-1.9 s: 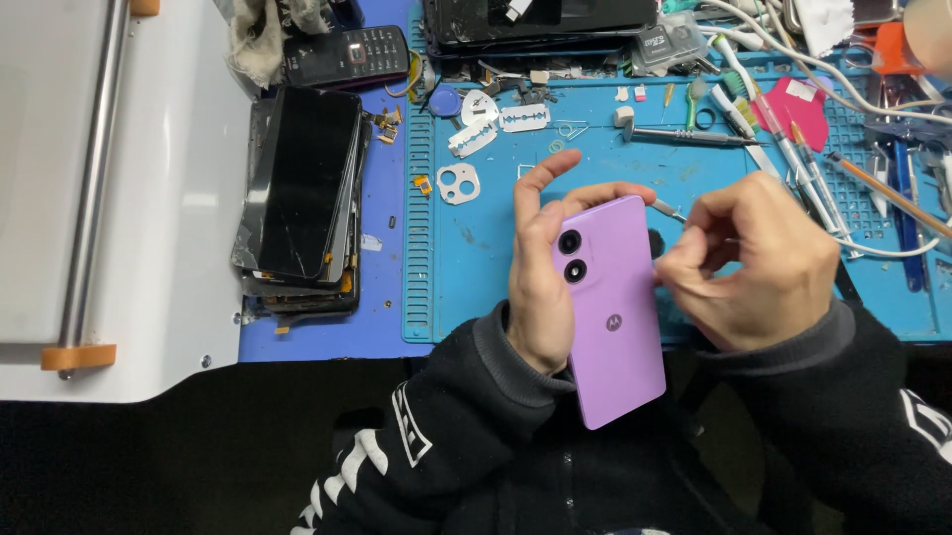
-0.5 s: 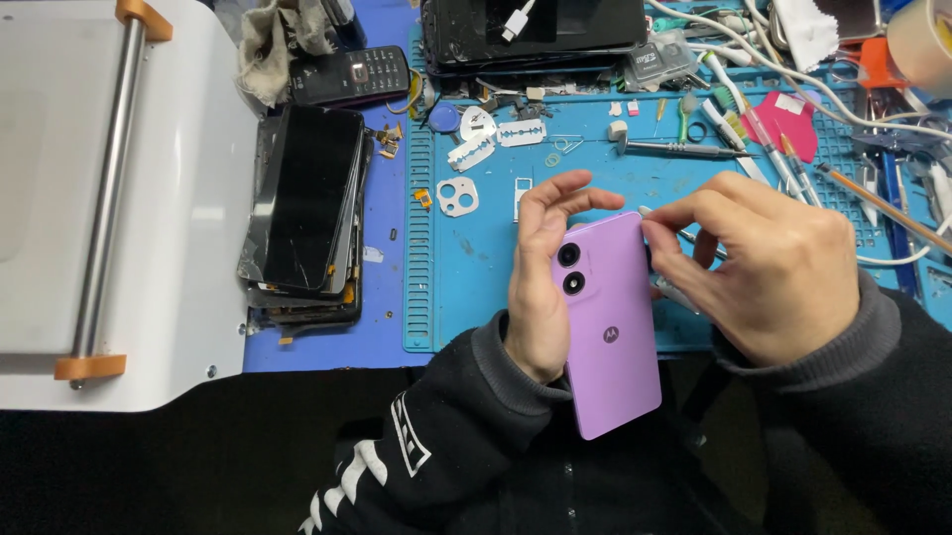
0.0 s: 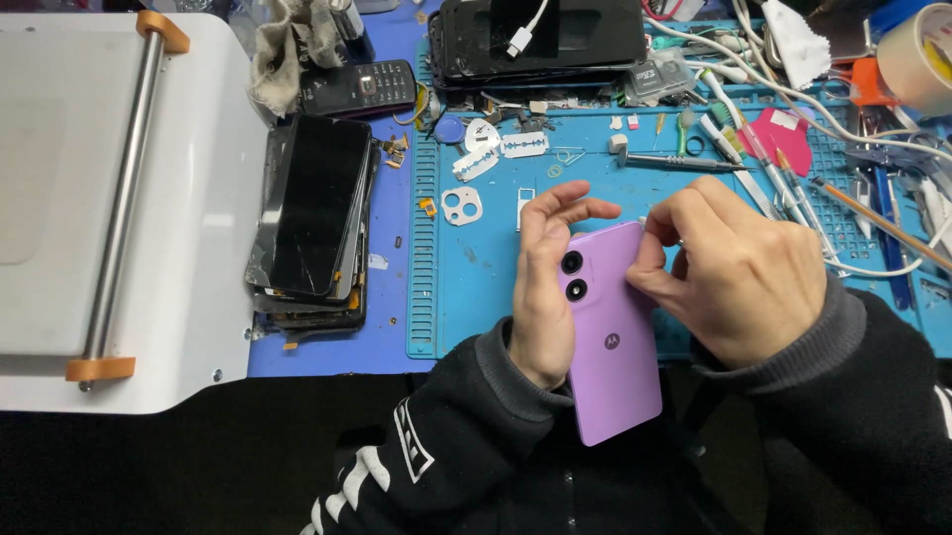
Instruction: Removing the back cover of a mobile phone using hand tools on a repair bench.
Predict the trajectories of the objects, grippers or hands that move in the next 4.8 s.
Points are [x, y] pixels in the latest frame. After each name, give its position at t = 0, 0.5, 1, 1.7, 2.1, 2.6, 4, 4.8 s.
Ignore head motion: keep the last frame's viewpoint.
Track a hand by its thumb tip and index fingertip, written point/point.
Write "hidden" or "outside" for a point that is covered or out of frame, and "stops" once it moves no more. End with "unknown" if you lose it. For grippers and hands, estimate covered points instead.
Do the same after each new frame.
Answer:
purple Motorola phone: [611, 333] [606, 326] [608, 323] [610, 335] [607, 338] [610, 341] [605, 344] [604, 356]
thin black pry pick: [646, 259] [646, 260] [649, 258] [662, 278] [666, 260] [664, 262] [659, 258] [659, 275]
left hand: [555, 227]/[582, 190] [543, 220]/[580, 171] [548, 221]/[601, 188] [556, 215]/[633, 227] [553, 219]/[631, 231] [566, 221]/[641, 234] [570, 226]/[636, 238] [574, 240]/[639, 253]
right hand: [629, 259]/[662, 235] [704, 256]/[702, 257] [675, 268]/[683, 217] [667, 259]/[660, 261] [656, 279]/[653, 296] [671, 267]/[660, 280] [667, 260]/[661, 262] [663, 270]/[665, 261]

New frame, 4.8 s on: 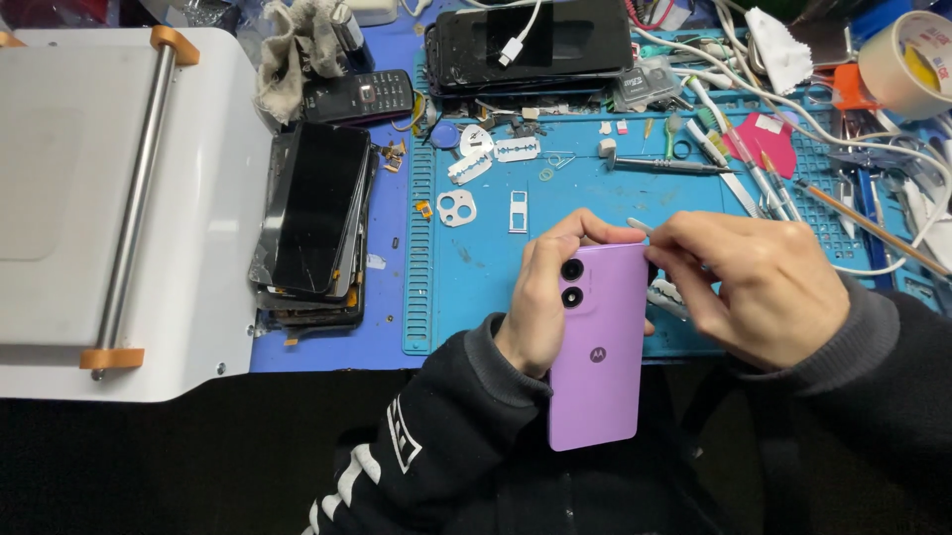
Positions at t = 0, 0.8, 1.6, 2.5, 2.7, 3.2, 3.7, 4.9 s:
thin black pry pick: [652, 265] [652, 262] [649, 260] [652, 269] [651, 268] [652, 269] [652, 269] [669, 293]
left hand: [569, 231]/[632, 244] [563, 218]/[636, 240] [573, 230]/[635, 255] [573, 233]/[634, 250] [572, 236]/[635, 255] [579, 233]/[642, 261] [575, 231]/[639, 248] [587, 236]/[639, 270]
right hand: [656, 260]/[658, 251] [659, 255]/[650, 257] [682, 263]/[655, 249] [657, 260]/[652, 261] [661, 261]/[650, 251] [669, 268]/[657, 253] [657, 258]/[649, 265] [678, 285]/[679, 290]

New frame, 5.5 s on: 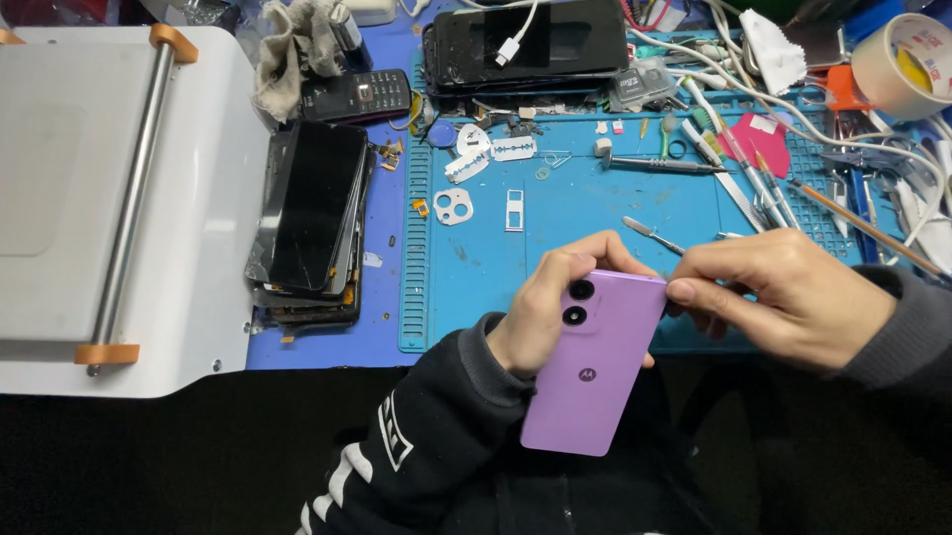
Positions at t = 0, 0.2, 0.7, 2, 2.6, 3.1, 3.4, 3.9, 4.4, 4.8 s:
purple Motorola phone: [591, 364] [595, 359] [590, 363] [590, 364] [589, 356] [650, 269] [483, 242] [422, 282] [431, 266] [463, 354]
thin black pry pick: [671, 302] [673, 291] [666, 302] [670, 293] [669, 264] [621, 288] [595, 301] [556, 320] [557, 317] [583, 300]
left hand: [588, 252]/[640, 282] [581, 243]/[638, 276] [583, 249]/[635, 283] [589, 250]/[641, 283] [573, 233]/[624, 231] [460, 193]/[629, 196] [506, 298]/[477, 145] [453, 262]/[456, 217] [490, 268]/[486, 214] [525, 315]/[473, 278]
right hand: [685, 298]/[677, 299] [687, 289]/[683, 281] [694, 301]/[673, 287] [685, 284]/[669, 273] [677, 271]/[664, 237] [792, 199]/[759, 207] [613, 283]/[603, 283] [565, 312]/[557, 334] [556, 312]/[553, 328] [593, 284]/[583, 305]

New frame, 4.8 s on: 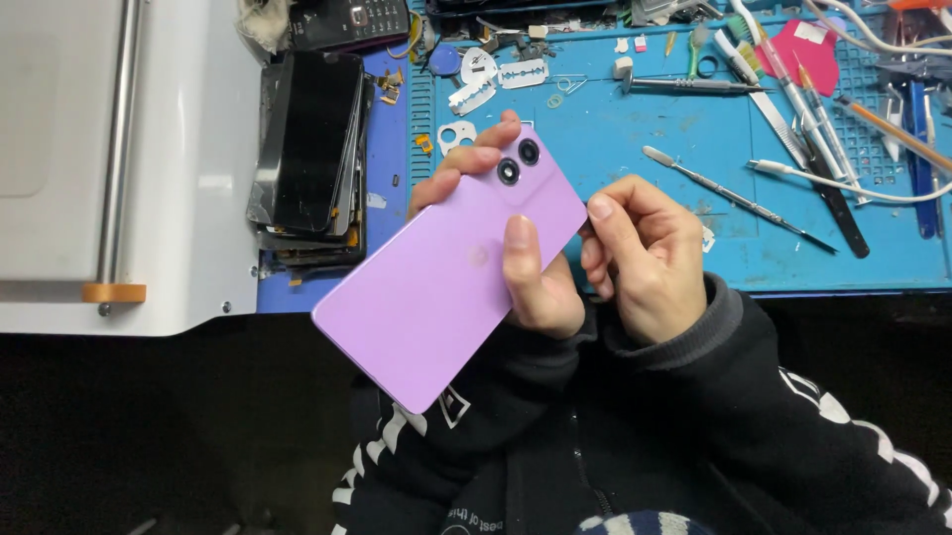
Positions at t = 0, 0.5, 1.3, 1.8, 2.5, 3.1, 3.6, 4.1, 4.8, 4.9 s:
purple Motorola phone: [457, 267] [437, 200] [436, 208] [456, 230] [471, 262] [441, 195] [446, 207] [465, 168] [469, 210] [472, 173]
thin black pry pick: [588, 217] [579, 234] [578, 233] [600, 211] [608, 207] [588, 222] [593, 218] [604, 215] [614, 201] [612, 210]
left hand: [524, 224]/[466, 184] [481, 177]/[474, 129] [485, 192]/[494, 134] [532, 196]/[488, 141] [569, 208]/[503, 169] [473, 171]/[480, 129] [507, 175]/[492, 131] [525, 162]/[519, 111] [557, 183]/[517, 129] [555, 167]/[530, 123]
right hand: [598, 199]/[588, 222] [585, 222]/[575, 239] [588, 219]/[578, 236] [607, 200]/[596, 219] [621, 195]/[610, 216] [603, 210]/[588, 226] [598, 216]/[587, 239] [606, 210]/[596, 233] [629, 196]/[615, 219] [622, 203]/[612, 226]

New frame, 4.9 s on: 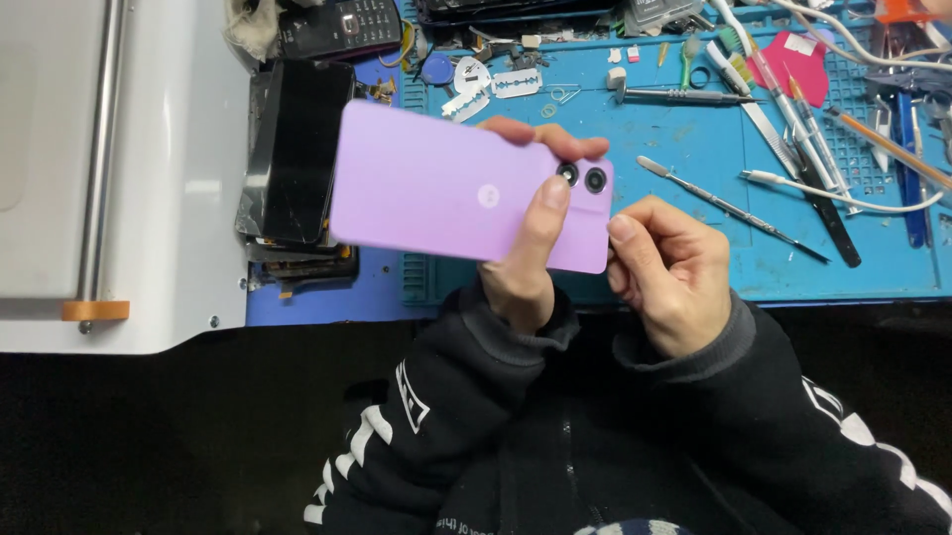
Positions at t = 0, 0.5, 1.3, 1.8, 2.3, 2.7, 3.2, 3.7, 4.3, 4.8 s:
purple Motorola phone: [473, 190] [474, 211] [483, 190] [479, 201] [470, 219] [476, 213] [466, 199] [482, 182] [472, 215] [476, 181]
left hand: [556, 185]/[532, 142] [568, 194]/[528, 145] [580, 203]/[559, 153] [565, 198]/[545, 154] [550, 201]/[530, 156] [564, 205]/[545, 160] [529, 189]/[525, 146] [561, 195]/[557, 150] [558, 206]/[538, 162] [559, 197]/[554, 152]
right hand: [622, 221]/[611, 243] [631, 212]/[616, 235] [627, 222]/[615, 244] [639, 212]/[627, 233] [630, 216]/[612, 225] [625, 228]/[609, 246] [619, 232]/[606, 250] [623, 232]/[609, 254] [627, 226]/[613, 244] [619, 232]/[607, 254]

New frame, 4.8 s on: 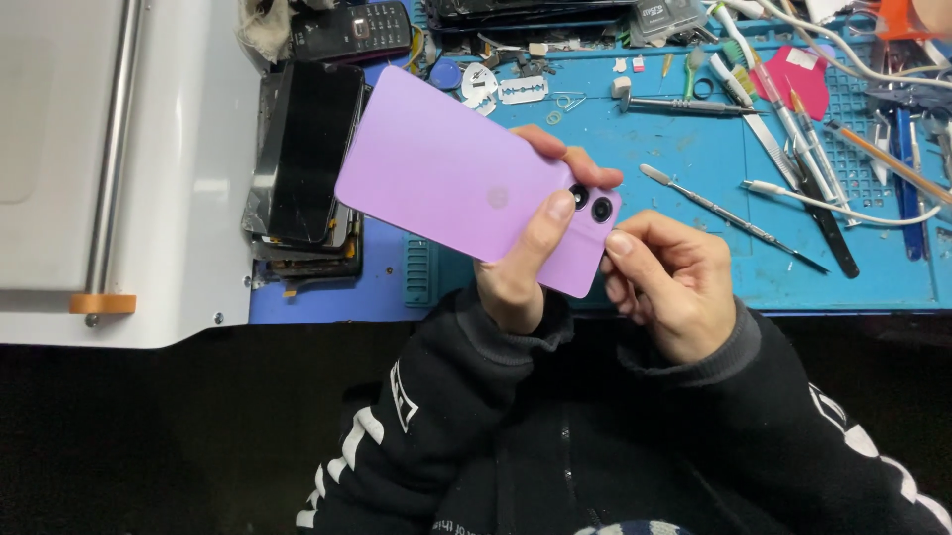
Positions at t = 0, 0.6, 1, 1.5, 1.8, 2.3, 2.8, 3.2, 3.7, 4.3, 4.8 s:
purple Motorola phone: [479, 184] [476, 183] [489, 212] [488, 203] [483, 211] [478, 183] [483, 204] [480, 199] [474, 198] [494, 209] [497, 198]
thin black pry pick: [611, 239] [612, 239] [633, 224] [632, 227] [626, 230] [612, 244] [631, 227] [618, 236] [611, 242] [634, 218] [632, 227]
left hand: [561, 200]/[555, 156] [552, 199]/[553, 154] [578, 211]/[549, 162] [562, 201]/[545, 152] [554, 202]/[540, 156] [539, 200]/[555, 159] [576, 214]/[551, 162] [572, 205]/[553, 164] [572, 205]/[550, 159] [607, 218]/[560, 160] [604, 220]/[569, 161]
right hand: [619, 237]/[607, 259] [622, 238]/[611, 257] [647, 221]/[632, 233] [644, 225]/[628, 244] [637, 230]/[621, 249] [620, 245]/[609, 269] [645, 223]/[630, 241] [630, 231]/[617, 256] [623, 235]/[611, 263] [643, 213]/[627, 235] [640, 220]/[624, 241]

